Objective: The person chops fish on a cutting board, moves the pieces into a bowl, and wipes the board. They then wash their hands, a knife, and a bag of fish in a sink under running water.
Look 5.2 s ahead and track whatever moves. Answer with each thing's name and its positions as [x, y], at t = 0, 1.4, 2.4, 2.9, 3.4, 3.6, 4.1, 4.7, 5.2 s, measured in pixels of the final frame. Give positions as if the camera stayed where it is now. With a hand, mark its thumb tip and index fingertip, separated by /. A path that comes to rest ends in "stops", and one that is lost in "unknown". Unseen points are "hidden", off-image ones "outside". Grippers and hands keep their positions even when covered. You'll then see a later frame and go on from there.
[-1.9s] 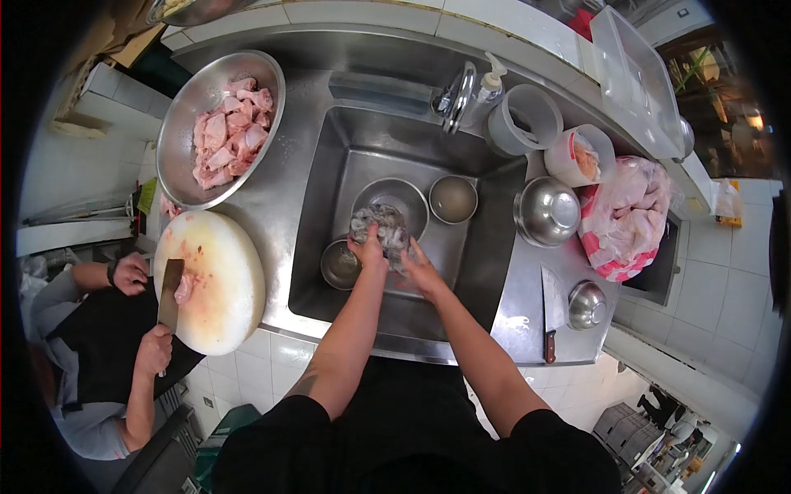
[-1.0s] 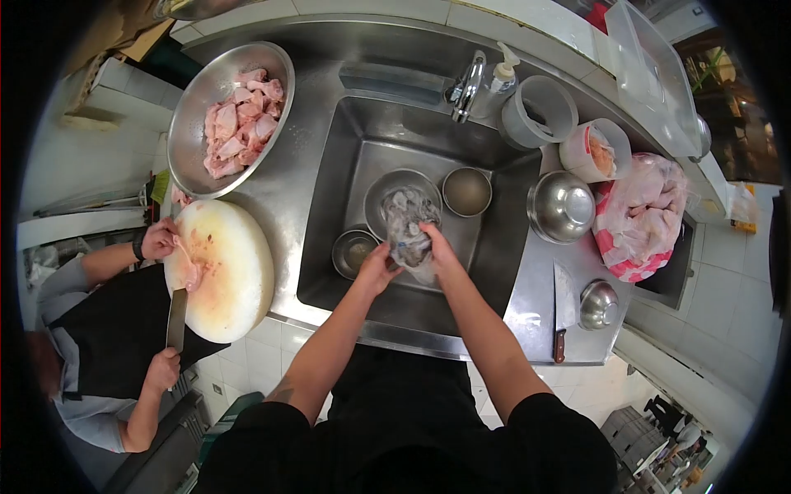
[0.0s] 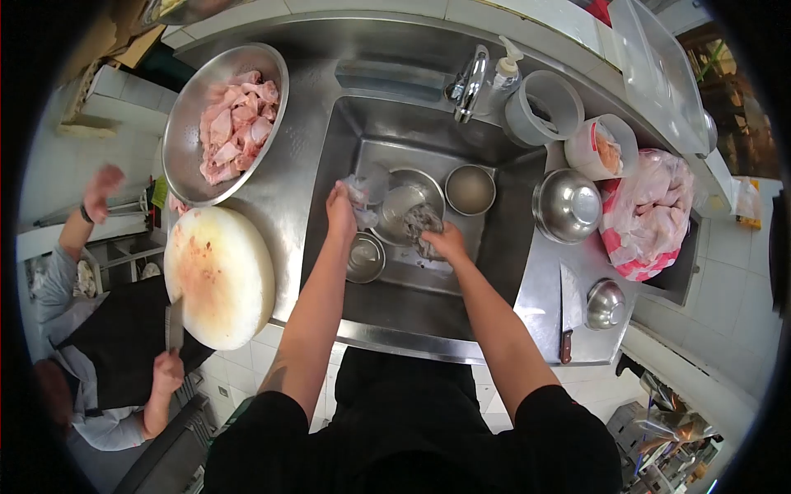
clump of gray frozen seafood: [423, 230] hidden [406, 189] stops
clear plastic bag: [363, 198] [428, 195] hidden hidden hidden hidden hidden hidden hidden
medium steel bowl: [407, 205] [407, 205] [407, 205] [407, 205] [407, 205] [407, 205] [405, 199] [415, 189] [415, 189]
small steel bowl: [363, 258] [363, 258] [363, 258] [363, 258] [363, 258] [363, 258] [363, 258] [361, 257] [374, 237]
small steel bowl: [470, 190] [470, 190] [470, 190] hidden hidden hidden [470, 189] [460, 239] [448, 257]
left hand: [339, 180]/[351, 179] [426, 189]/[445, 186] [454, 189]/[456, 182] [411, 150]/[434, 143] [450, 131]/[449, 133] [453, 151]/[449, 135] [377, 216]/[364, 204] [359, 238]/[358, 232] [370, 242]/[378, 231]
right hand: [426, 236]/[435, 229] [426, 210]/[428, 183] [617, 137]/[616, 129] [443, 132]/[437, 126] [448, 141]/[433, 129] [436, 136]/[430, 136] [462, 215]/[462, 209] [448, 257]/[449, 251] [453, 238]/[456, 224]

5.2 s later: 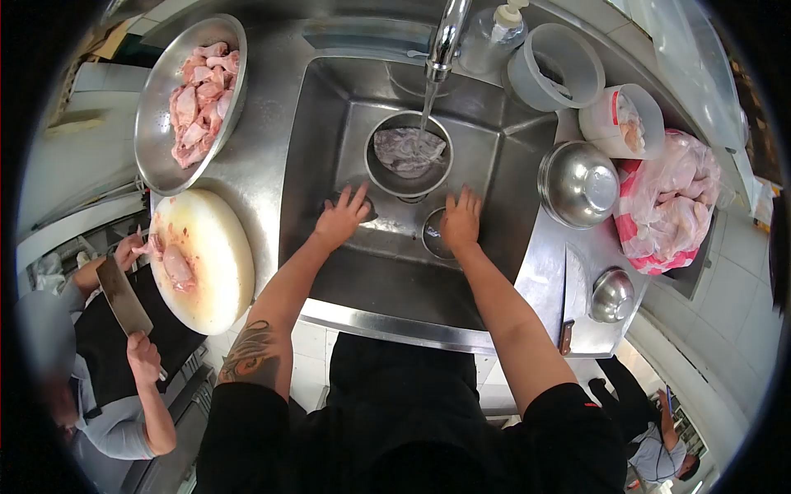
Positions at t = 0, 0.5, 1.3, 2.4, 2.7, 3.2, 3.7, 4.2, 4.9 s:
small steel bowl: [360, 210] [436, 233] [441, 243] stops
small steel bowl: [441, 232] [458, 243] hidden hidden hidden hidden hidden hidden hidden
left hand: [355, 215]/[364, 203] [419, 228]/[420, 206] [394, 190]/[368, 172] [420, 136]/[430, 136] [407, 114]/[428, 111] [433, 119]/[416, 116] [450, 109]/[444, 108] [426, 118]/[410, 115] [434, 151]/[454, 152]
right hand: [448, 211]/[452, 195] [461, 200]/[466, 200] [420, 130]/[416, 128] [401, 127]/[397, 127] [423, 120]/[420, 113] [409, 106]/[401, 108] [396, 127]/[409, 117] [392, 90]/[389, 109] [402, 97]/[400, 104]

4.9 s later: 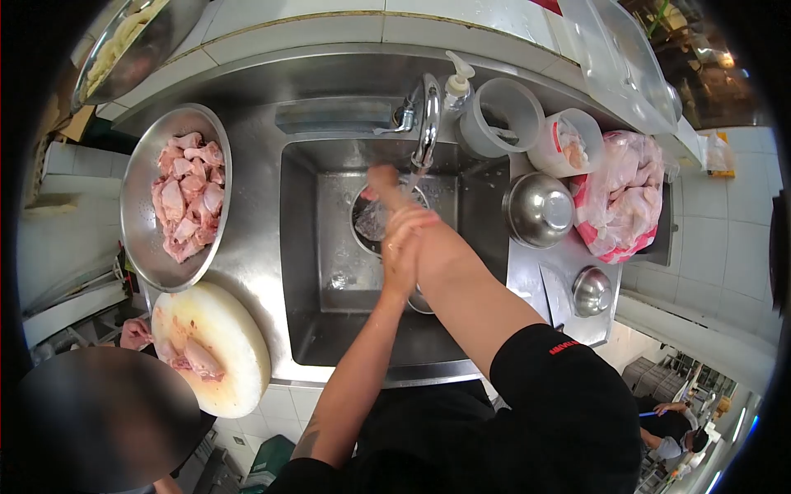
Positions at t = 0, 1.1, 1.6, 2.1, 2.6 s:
left hand: [419, 223]/[433, 218] [410, 175]/[407, 176] [404, 226]/[397, 207] [359, 315]/[349, 295] [393, 351]/[389, 329]
right hand: [367, 165]/[366, 172] [382, 206]/[371, 208] [410, 144]/[396, 148] [414, 177]/[413, 176] [422, 276]/[415, 271]

